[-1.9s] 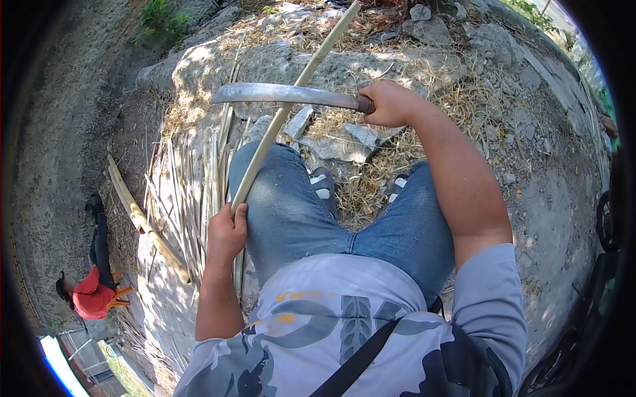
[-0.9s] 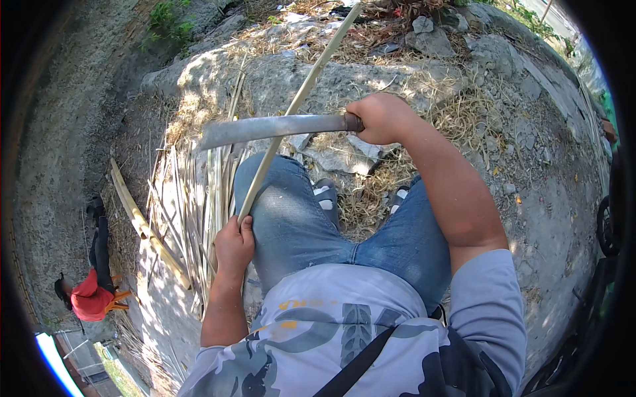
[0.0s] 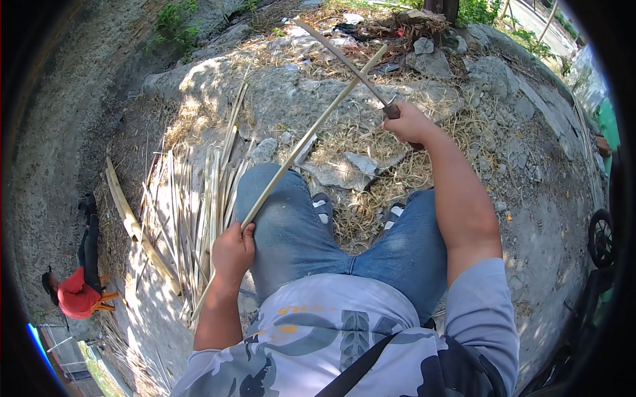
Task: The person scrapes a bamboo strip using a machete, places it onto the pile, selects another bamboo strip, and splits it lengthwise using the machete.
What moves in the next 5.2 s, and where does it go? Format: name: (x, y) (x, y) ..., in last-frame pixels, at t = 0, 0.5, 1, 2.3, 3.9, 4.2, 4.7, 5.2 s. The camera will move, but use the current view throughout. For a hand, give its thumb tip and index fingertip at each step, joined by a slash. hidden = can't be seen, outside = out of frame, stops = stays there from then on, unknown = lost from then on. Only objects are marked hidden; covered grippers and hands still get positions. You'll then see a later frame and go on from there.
machete with wooden handle: (356, 70) (300, 154) (358, 83) (393, 59) (337, 94) (299, 159) (323, 110) (340, 109)
long narrow bamboo strip: (288, 163) (285, 168) (290, 169) (295, 165) (292, 157) (294, 152) (288, 157) (272, 181)
left hand: (250, 224)/(242, 237) (249, 225)/(240, 237) (251, 223)/(240, 234) (252, 220)/(244, 231) (247, 221)/(238, 233) (246, 223)/(238, 234) (244, 224)/(236, 234) (227, 251)/(222, 260)
right hand: (385, 127)/(384, 121) (363, 153)/(359, 146) (395, 128)/(397, 120) (407, 114)/(409, 109) (387, 133)/(384, 125) (369, 153)/(362, 144) (385, 138)/(381, 128) (395, 135)/(394, 126)

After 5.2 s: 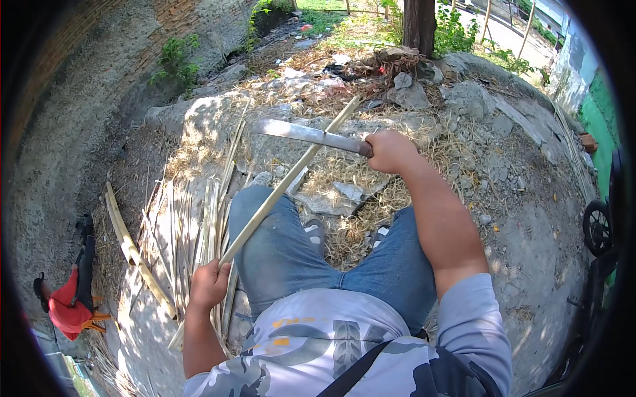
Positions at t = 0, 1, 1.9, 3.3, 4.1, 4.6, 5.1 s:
machete with wooden handle: (326, 139) (290, 186) (332, 120) (428, 150) (430, 152) (448, 158) (458, 159)
long narrow bamboo strip: (268, 202) (274, 204) (266, 211) (167, 266) (144, 242) stops
left hand: (227, 263)/(221, 273) (235, 259)/(230, 271) (221, 263)/(213, 274) (166, 272)/(158, 275) (237, 292)/(229, 294) (252, 287)/(239, 284) (232, 283)/(216, 283)
right hand: (373, 158)/(373, 151) (349, 179)/(346, 171) (375, 156)/(372, 149) (421, 134)/(427, 139) (426, 137)/(429, 140) (441, 138)/(446, 143) (454, 141)/(457, 146)

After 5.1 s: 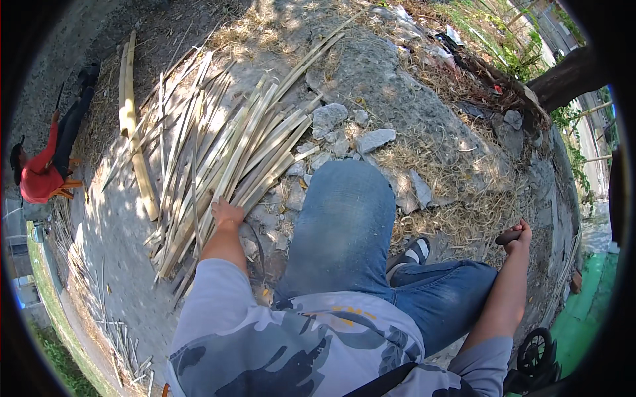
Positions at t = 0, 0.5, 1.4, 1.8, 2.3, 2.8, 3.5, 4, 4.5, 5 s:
machete with wooden handle: (513, 234) (511, 229) (507, 221) (505, 221) (504, 221) (498, 210) (521, 178) (503, 139) (425, 165) (419, 144)
flat pale bamboo strip: (241, 141) (241, 152) (255, 159) (258, 163) (261, 162) (251, 160) (200, 138) (309, 67) (428, 120) (432, 127)
left hand: (238, 208)/(218, 199) (234, 207)/(216, 197) (250, 221)/(234, 213) (246, 229)/(235, 222) (246, 229)/(236, 218) (237, 225)/(224, 210) (202, 221)/(194, 209) (283, 200)/(277, 195) (381, 204)/(360, 203) (369, 204)/(353, 199)
right hand: (521, 218)/(521, 226) (518, 210)/(519, 219) (515, 202)/(516, 211) (513, 202)/(514, 212) (511, 200)/(512, 209) (507, 194)/(507, 201) (496, 192)/(497, 195) (502, 200)/(509, 196) (461, 210)/(469, 198) (456, 201)/(463, 191)

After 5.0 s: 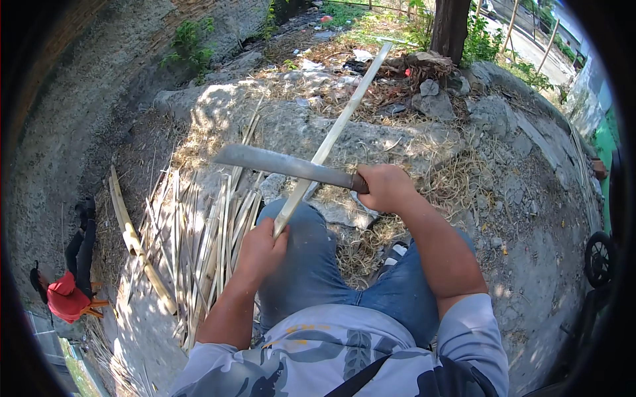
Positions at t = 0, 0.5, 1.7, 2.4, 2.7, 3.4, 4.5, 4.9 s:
machete with wooden handle: (303, 169) (343, 128) (397, 92) (334, 150) (331, 153) (306, 174) (307, 154) (368, 94)
flat pale bamboo strip: (325, 149) (332, 152) (341, 149) (320, 140) (313, 139) (319, 143) (311, 137) (322, 143)
right hand: (365, 191)/(367, 179) (381, 174)/(383, 162) (406, 161)/(409, 155) (388, 181)/(390, 166) (389, 183)/(383, 160) (367, 182)/(368, 173) (370, 176)/(374, 167) (397, 152)/(403, 148)

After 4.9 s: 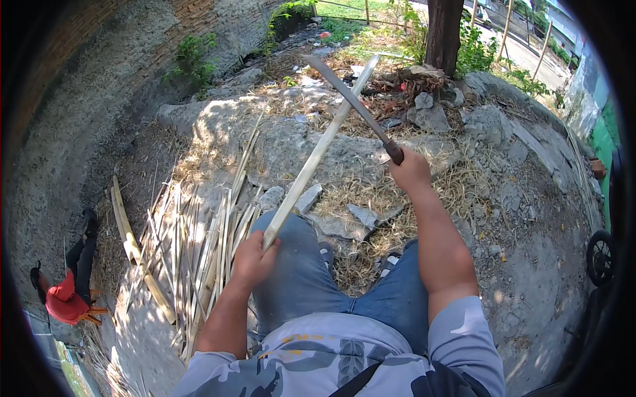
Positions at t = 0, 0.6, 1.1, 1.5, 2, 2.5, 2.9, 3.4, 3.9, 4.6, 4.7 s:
machete with wooden handle: (360, 108) (299, 197) (354, 114) (303, 183) (343, 119) (316, 166) (319, 156) (320, 157) (321, 157) (310, 178) (313, 171)
flat pale bamboo strip: (316, 156) (315, 159) (312, 153) (312, 154) (307, 151) (307, 151) (305, 148) (305, 151) (304, 151) (308, 154) (308, 154)
right hand: (389, 163)/(395, 159) (358, 194)/(360, 186) (389, 165)/(393, 160) (367, 188)/(369, 178) (381, 172)/(386, 165) (376, 183)/(379, 176) stops

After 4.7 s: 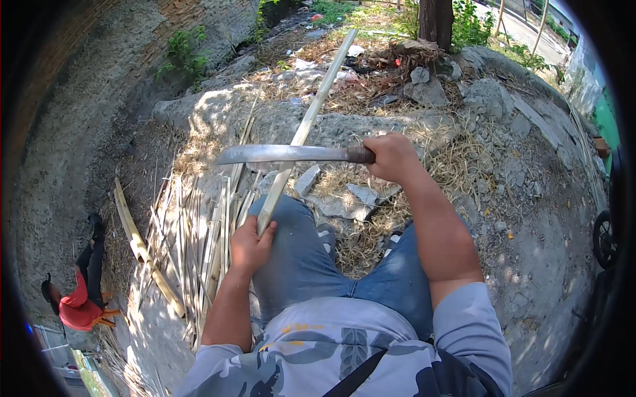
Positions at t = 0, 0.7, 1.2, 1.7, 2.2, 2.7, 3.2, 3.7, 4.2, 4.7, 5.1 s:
machete with wooden handle: (306, 153) (301, 165) (313, 139) (311, 141) (324, 124) (344, 95) (289, 181) (300, 148) (313, 137) (304, 148) (302, 145)
right hand: (371, 161)/(370, 153) (361, 168)/(364, 162) (371, 163)/(370, 155) (369, 163)/(371, 154) (375, 158)/(378, 150) (384, 143)/(388, 137) (350, 173)/(352, 166) (363, 165)/(365, 159) (369, 159)/(374, 152) (363, 161)/(365, 154) (365, 162)/(368, 155)

